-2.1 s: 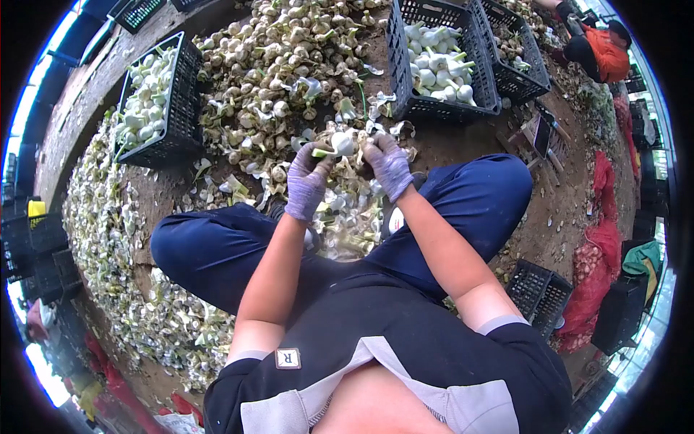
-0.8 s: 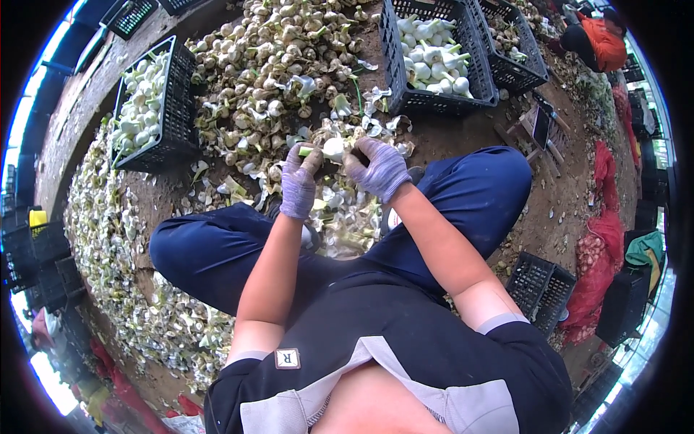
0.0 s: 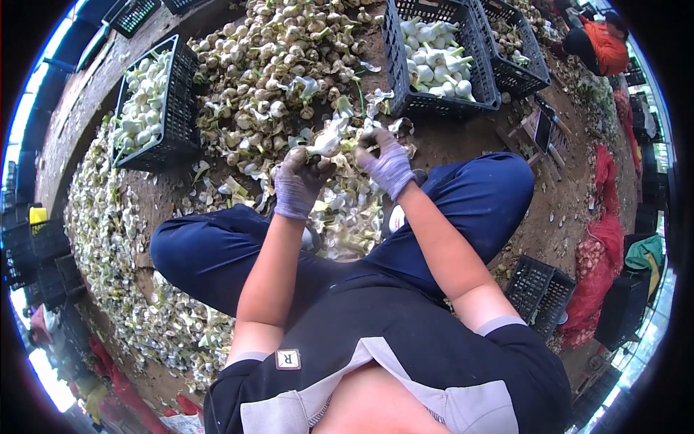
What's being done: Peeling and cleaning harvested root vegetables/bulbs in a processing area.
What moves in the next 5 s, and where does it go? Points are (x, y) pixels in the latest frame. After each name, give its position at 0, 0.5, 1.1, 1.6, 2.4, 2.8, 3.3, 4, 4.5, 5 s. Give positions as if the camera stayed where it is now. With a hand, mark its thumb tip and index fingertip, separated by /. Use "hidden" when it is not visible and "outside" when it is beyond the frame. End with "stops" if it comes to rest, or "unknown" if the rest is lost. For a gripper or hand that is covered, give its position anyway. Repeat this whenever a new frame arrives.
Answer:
white garlic bulb with green stem: (327, 142) (338, 145) (342, 157) (343, 164) (373, 156) hidden hidden hidden hidden hidden
left hand: (301, 153)/(308, 150) (315, 155)/(322, 152) (337, 176)/(334, 166) (327, 167)/(335, 159) (351, 168)/(353, 152) (277, 179)/(269, 168) (294, 185)/(287, 172) (348, 164)/(335, 143) (297, 182)/(299, 159) (325, 142)/(327, 132)
right hand: (360, 146)/(366, 145) (348, 162)/(355, 158) (353, 149)/(347, 146) (359, 149)/(351, 149) (373, 137)/(368, 144) (365, 153)/(369, 140) (358, 175)/(356, 161) (358, 148)/(360, 158) (351, 157)/(343, 154) (347, 172)/(348, 149)

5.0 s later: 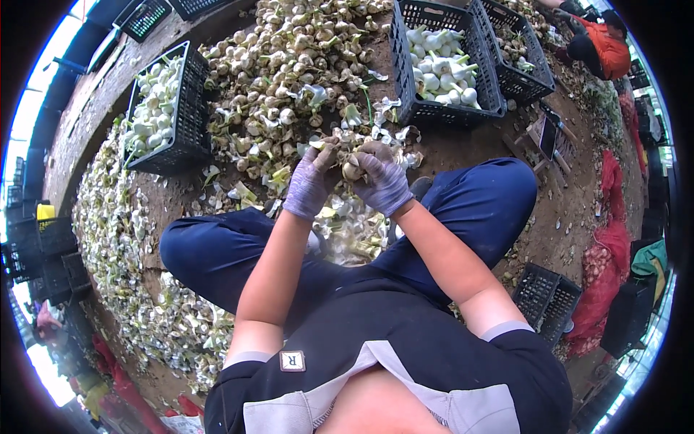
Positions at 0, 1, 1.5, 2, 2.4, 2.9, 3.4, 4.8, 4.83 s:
garlic bulb with stalk: (352, 167) (360, 156) (361, 200) (364, 166) (348, 152) (357, 159) (351, 155) (372, 181) (370, 182)
left hand: (333, 149)/(334, 139) (340, 171)/(344, 162) (320, 164)/(320, 152) (363, 178)/(359, 168) (343, 170)/(343, 163) (344, 185)/(354, 172) (332, 167)/(332, 161) (375, 195)/(377, 170) (378, 198)/(380, 172)
right hand: (354, 179)/(355, 156) (376, 142)/(359, 158) (357, 174)/(351, 203) (373, 150)/(375, 157) (361, 159)/(369, 156) (362, 165)/(372, 163) (360, 155)/(361, 166) (369, 147)/(365, 146) (366, 148)/(364, 146)

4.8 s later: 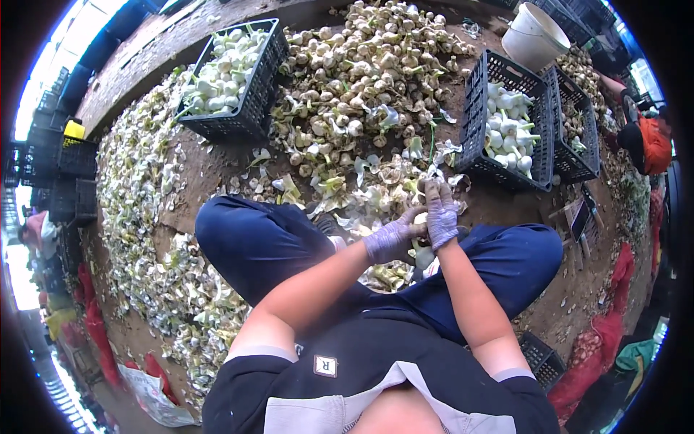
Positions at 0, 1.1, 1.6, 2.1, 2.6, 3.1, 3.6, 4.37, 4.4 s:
large garlic bulb with green stem: hidden hidden hidden hidden hidden (421, 187) (413, 189) (410, 196) (408, 196)
left hand: (428, 238)/(433, 213) (377, 158)/(377, 139) (378, 180)/(378, 174) (382, 186)/(383, 180) (410, 191)/(418, 187) (413, 173)/(413, 166) (397, 172)/(398, 161) (389, 202)/(397, 182) (390, 205)/(398, 184)
right hand: (428, 187)/(424, 184) (471, 189)/(454, 194) (466, 196)/(452, 198) (481, 200)/(480, 192) (454, 207)/(459, 193) (421, 190)/(427, 178) (400, 207)/(418, 186) (421, 178)/(406, 186) (423, 175)/(403, 189)

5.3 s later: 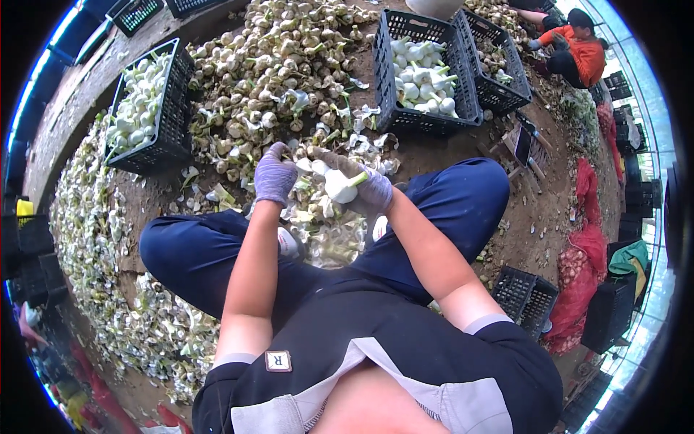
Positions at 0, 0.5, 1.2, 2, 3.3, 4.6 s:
large garlic bulb with green stem: (340, 187) (343, 158) (332, 148) (328, 153) (327, 159) (366, 169)
left hand: (286, 162)/(291, 154) (336, 172)/(333, 162) (314, 155)/(311, 151) (316, 162)/(312, 163) (313, 164)/(309, 163) (303, 139)/(308, 127)
right hand: (336, 156)/(314, 155) (351, 146)/(351, 143) (356, 139)/(345, 145) (337, 164)/(346, 155) (345, 162)/(352, 164) (365, 152)/(370, 143)

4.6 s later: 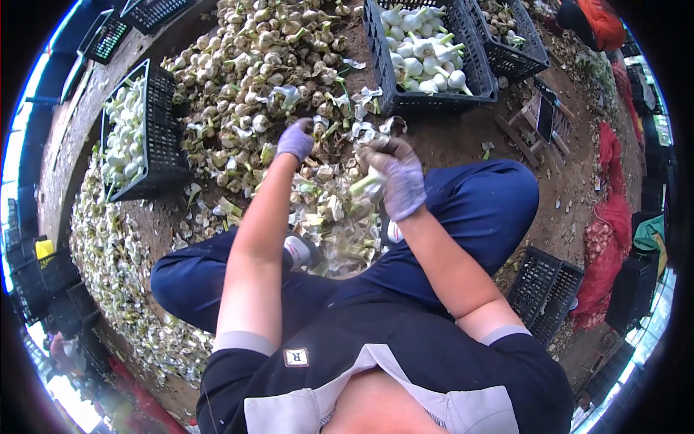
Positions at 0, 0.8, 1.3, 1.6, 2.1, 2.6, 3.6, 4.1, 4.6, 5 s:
large garlic bulb with green stem: (374, 179) (360, 196) (363, 182) hidden hidden hidden hidden (353, 195) (356, 205) (355, 224)
garlic bulb with long stalk: hidden (344, 157) (344, 165) (340, 179) (340, 184) (338, 179) (352, 172) (341, 168) (335, 178) (330, 184)
left hand: (310, 135)/(313, 122) (324, 154)/(315, 123) (324, 180)/(317, 156) (314, 167)/(318, 159) (319, 185)/(315, 148) (321, 178)/(320, 160) (330, 183)/(322, 157) (323, 177)/(324, 165) (305, 166)/(306, 157) (302, 164)/(300, 154)
right hand: (371, 159)/(376, 148) (373, 139)/(342, 163) (339, 183)/(355, 147) (342, 191)/(336, 190) (341, 195)/(335, 197) (338, 198)/(338, 181) (356, 169)/(353, 153) (339, 156)/(335, 157) (337, 164)/(322, 156) (324, 198)/(312, 166)

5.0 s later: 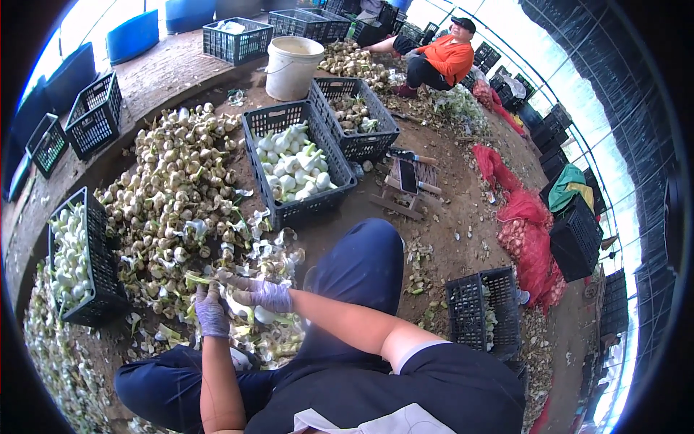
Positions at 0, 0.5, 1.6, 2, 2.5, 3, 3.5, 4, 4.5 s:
large garlic bulb with green stem: (265, 315) (257, 314) (261, 299) (261, 298) (260, 298) (259, 297) (260, 297) (261, 303) hidden
garlic bulb with long stalk: (237, 291) (234, 296) (243, 276) (243, 276) (243, 277) (243, 276) (243, 278) (239, 289) (247, 265)
left hand: (212, 281)/(209, 274) (233, 305)/(228, 292) (233, 289)/(226, 278) (232, 287)/(227, 277) (234, 289)/(229, 285) (234, 289)/(232, 287) (233, 291)/(230, 289) (227, 292)/(224, 283) (241, 289)/(227, 268)
right hand: (233, 298)/(219, 278) (236, 299)/(224, 280) (240, 274)/(236, 271) (242, 273)/(237, 268) (241, 276)/(246, 266) (242, 273)/(246, 264) (242, 273)/(242, 265) (238, 284)/(232, 266) (246, 275)/(245, 253)

